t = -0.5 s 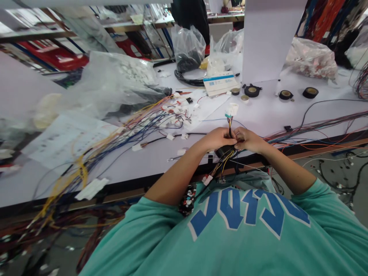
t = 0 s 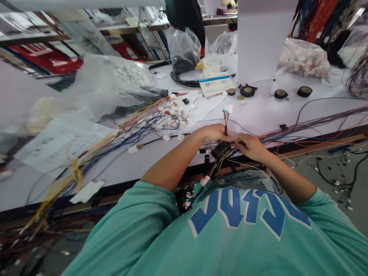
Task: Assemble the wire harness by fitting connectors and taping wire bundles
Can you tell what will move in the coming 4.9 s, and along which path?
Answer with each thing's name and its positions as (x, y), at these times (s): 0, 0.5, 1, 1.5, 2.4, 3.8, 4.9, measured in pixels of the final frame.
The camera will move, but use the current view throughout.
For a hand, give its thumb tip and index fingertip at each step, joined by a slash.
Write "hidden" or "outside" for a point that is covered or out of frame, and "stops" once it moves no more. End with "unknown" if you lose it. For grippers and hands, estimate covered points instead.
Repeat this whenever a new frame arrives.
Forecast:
black tape roll: (220, 150) (219, 155) (236, 144) (238, 143) hidden (225, 138) hidden
right hand: (239, 145)/(233, 143) (226, 156)/(211, 154) (236, 148)/(236, 143) (237, 145)/(236, 142) (239, 143)/(235, 139) (226, 145)/(226, 148) (249, 113)/(248, 116)

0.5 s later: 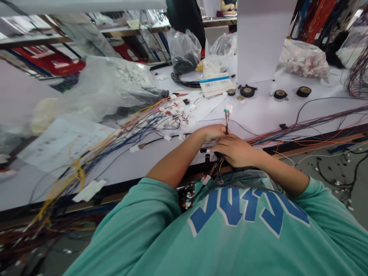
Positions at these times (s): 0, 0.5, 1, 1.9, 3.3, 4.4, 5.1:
black tape roll: (219, 153) (236, 143) (238, 142) hidden (225, 137) hidden hidden
left hand: (226, 143)/(228, 142) (235, 144)/(230, 144) stops
right hand: (226, 155)/(211, 153) (236, 147)/(236, 142) (237, 145)/(236, 141) (238, 143)/(235, 138) (226, 144)/(226, 147) (248, 112)/(247, 115) (248, 113)/(247, 116)

